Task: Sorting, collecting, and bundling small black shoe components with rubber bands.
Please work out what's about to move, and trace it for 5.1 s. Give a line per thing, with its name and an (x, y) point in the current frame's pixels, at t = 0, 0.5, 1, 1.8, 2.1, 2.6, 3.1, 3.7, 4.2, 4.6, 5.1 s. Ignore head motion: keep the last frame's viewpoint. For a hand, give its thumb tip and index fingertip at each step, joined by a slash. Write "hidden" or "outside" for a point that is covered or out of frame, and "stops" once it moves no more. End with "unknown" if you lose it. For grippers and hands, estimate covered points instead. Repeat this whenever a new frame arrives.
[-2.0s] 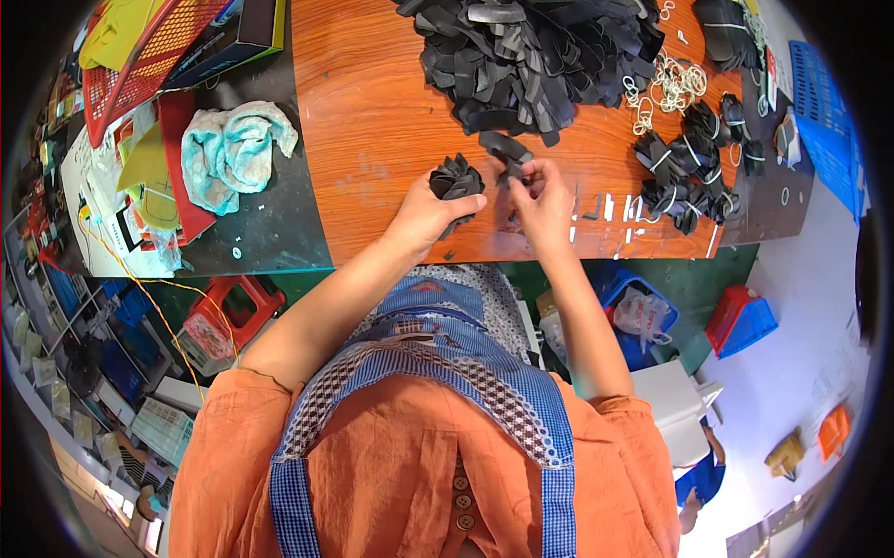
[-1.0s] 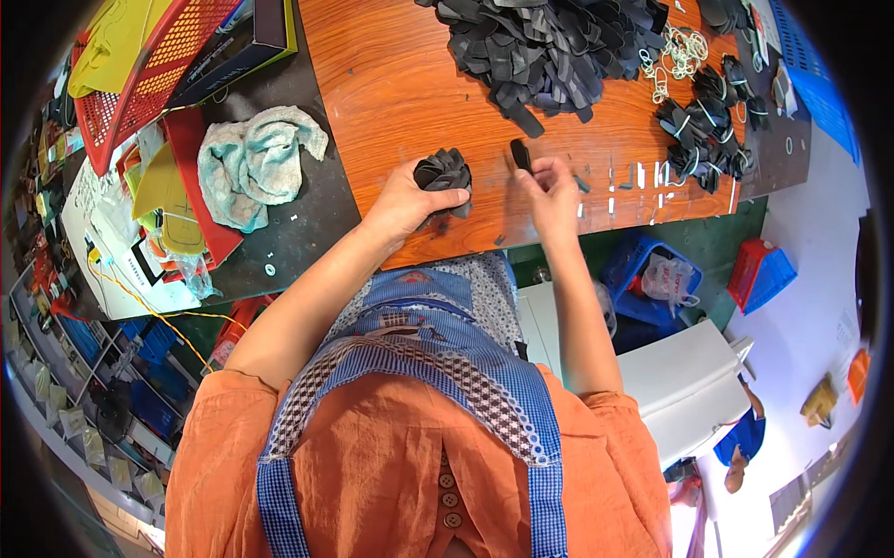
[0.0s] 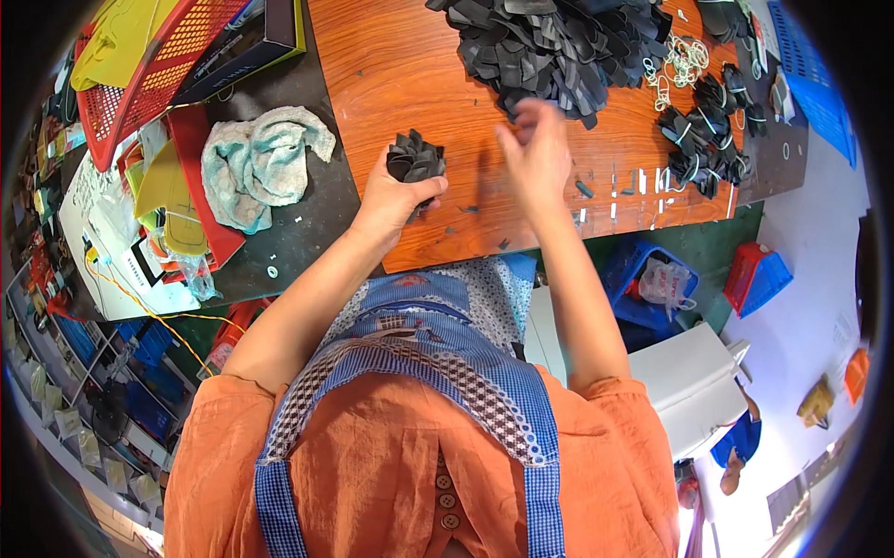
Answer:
bunch of black shoe pieces: (415, 162) (428, 184) (498, 179) (418, 148) (413, 151) (387, 135) (393, 147) (387, 143) (377, 150) (367, 157) (396, 164)
flat black shoe piece: (520, 114) (513, 152) (516, 162) hidden hidden hidden hidden hidden hidden hidden hidden
left hand: (449, 186)/(431, 165) (449, 209)/(440, 187) (486, 192)/(487, 161) (449, 170)/(436, 162) (446, 177)/(437, 162) (420, 148)/(412, 146) (420, 149)/(421, 138) (419, 146)/(412, 143) (413, 165)/(401, 152) (400, 169)/(388, 162) (426, 183)/(417, 173)
right hand: (499, 132)/(520, 115) (528, 158)/(536, 140) (518, 162)/(526, 148) (501, 87)/(519, 81) (484, 135)/(494, 135) (484, 74)/(487, 58) (452, 137)/(455, 128) (451, 131)/(452, 129) (461, 110)/(472, 101) (457, 157)/(455, 135) (459, 162)/(470, 140)

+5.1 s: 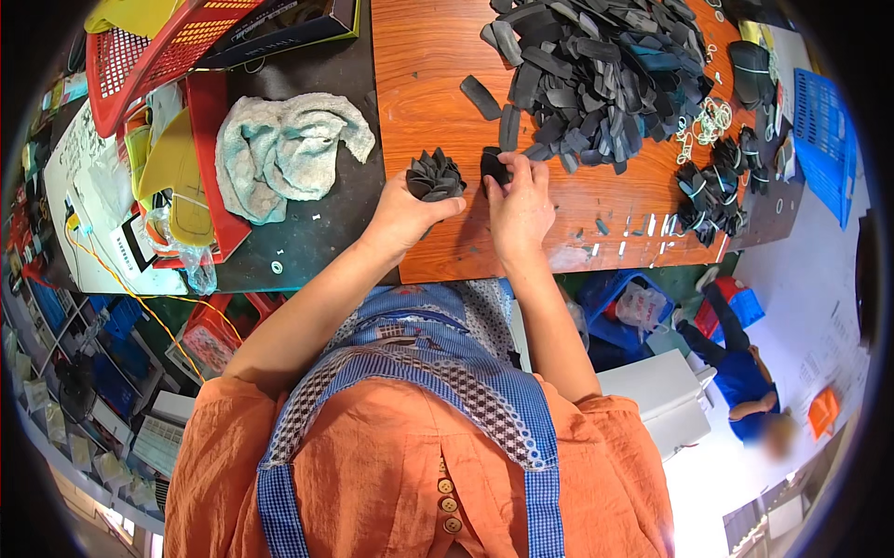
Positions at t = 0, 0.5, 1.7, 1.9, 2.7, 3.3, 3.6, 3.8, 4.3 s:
bunch of black shoe pieces: (434, 177) (424, 173) (377, 134) (375, 134) (440, 299) (538, 286) (590, 231) (645, 208) (688, 258)
white rubber band: hidden hidden hidden hidden hidden hidden (701, 156) (650, 203) (679, 274)
left hand: (463, 202)/(454, 190) (451, 205)/(445, 182) (419, 142)/(412, 129) (422, 139)/(417, 120) (438, 316)/(450, 278) (532, 312)/(520, 287) (572, 264)/(564, 218) (617, 234)/(612, 190) (635, 286)/(642, 223)
right hand: (490, 183)/(506, 164) (479, 177)/(487, 153) (505, 50)/(516, 41) (516, 47)/(519, 39) (416, 288)/(397, 257) (674, 140)/(681, 142) (673, 151)/(678, 150) (627, 202)/(627, 190) (647, 220)/(638, 234)

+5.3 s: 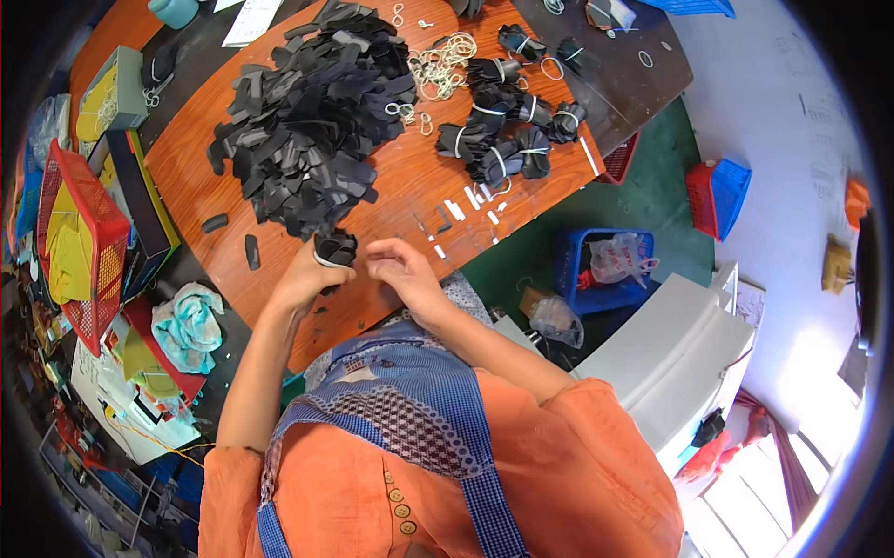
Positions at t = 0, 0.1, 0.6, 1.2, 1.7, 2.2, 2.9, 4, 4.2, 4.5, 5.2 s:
bunch of black shoe pieces: (334, 250) (366, 240) (555, 69) (564, 62) (571, 57) stops
white rubber band: (328, 262) (362, 255) (558, 76) (565, 67) (570, 59) stops
banded bundle of black pieces: (455, 141) (455, 141) (455, 141) (455, 141) (455, 141) (455, 141) (455, 141) (444, 143) (452, 152) (508, 96) (535, 66)
banded bundle of black pieces: (494, 163) (494, 163) (494, 163) (494, 163) (494, 163) (494, 163) (494, 163) (495, 167) (484, 163) (519, 113) (538, 84)
banded bundle of black pieces: (532, 109) (532, 109) (532, 109) (532, 109) (532, 109) (535, 91) (557, 72) (557, 72) (557, 72) (557, 72) (598, 51)
banded bundle of black pieces: (489, 112) (489, 112) (489, 112) (489, 112) (489, 112) (489, 112) (489, 112) (471, 97) (512, 46) (500, 50) (610, 64)
banded bundle of black pieces: (493, 74) (493, 74) (493, 74) (493, 74) (502, 62) (561, 36) (561, 36) (561, 36) (583, 41) (609, 49) (648, 63)
small banded bundle of black pieces: (573, 54) (573, 54) (573, 54) (549, 42) (584, 50) (584, 50) (584, 50) (584, 50) (584, 50) (584, 50) hidden
left hand: (353, 280)/(348, 250) (386, 266)/(366, 230) (482, 213)/(473, 182) (476, 227)/(464, 197) (474, 234)/(464, 208) (469, 239)/(462, 213) (467, 242)/(461, 218) (485, 192)/(480, 139) (475, 186)/(470, 150) (520, 139)/(495, 99) (554, 94)/(531, 73)
right hand: (367, 275)/(366, 252) (390, 254)/(394, 225) (555, 85)/(561, 57) (544, 60)/(535, 34) (482, 84)/(472, 61) (524, 117)/(522, 79) (540, 168)/(536, 153) (468, 116)/(463, 74) (511, 61)/(501, 26) (508, 70)/(505, 35) (623, 62)/(603, 58)

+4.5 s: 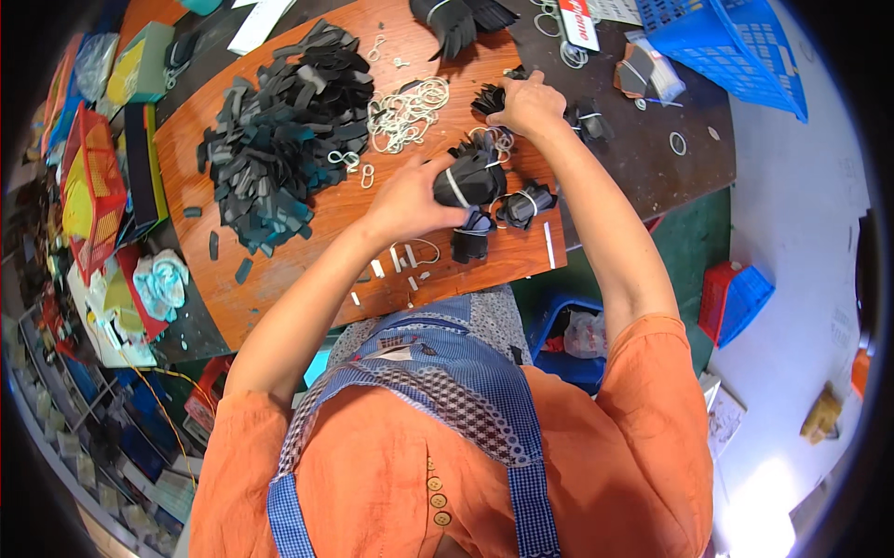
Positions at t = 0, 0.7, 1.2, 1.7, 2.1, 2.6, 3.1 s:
banded bundle of black pieces: (465, 163) (514, 130) (574, 167) hidden hidden hidden hidden
banded bundle of black pieces: (465, 187) (496, 159) (572, 192) hidden hidden hidden hidden
banded bundle of blue-black pieces: (472, 236) (472, 236) (472, 236) (472, 236) (472, 236) (507, 239) (654, 247)
banded bundle of black pieces: (527, 205) (527, 205) (527, 205) (527, 205) (527, 205) (527, 229) (668, 234)
banded bundle of black pieces: (485, 145) (565, 138) (649, 167) (707, 273) hidden hidden hidden
banded bundle of black pieces: (494, 100) (625, 143) (646, 214) (684, 303) hidden hidden hidden
banded bundle of black pieces: (570, 141) (651, 162) hidden hidden hidden hidden hidden
banded bundle of black pieces: (511, 99) (511, 99) (630, 158) hidden hidden hidden hidden
left hand: (455, 217)/(450, 163) (508, 175)/(505, 140) (580, 214)/(562, 159) (676, 291)/(688, 244) (593, 273)/(613, 250) (507, 237)/(485, 206) (530, 299)/(521, 274)
right hand: (493, 126)/(508, 83) (634, 148)/(619, 135) (632, 245)/(606, 186) (675, 304)/(658, 279) (652, 242)/(652, 232) (539, 255)/(523, 218) (668, 236)/(658, 232)

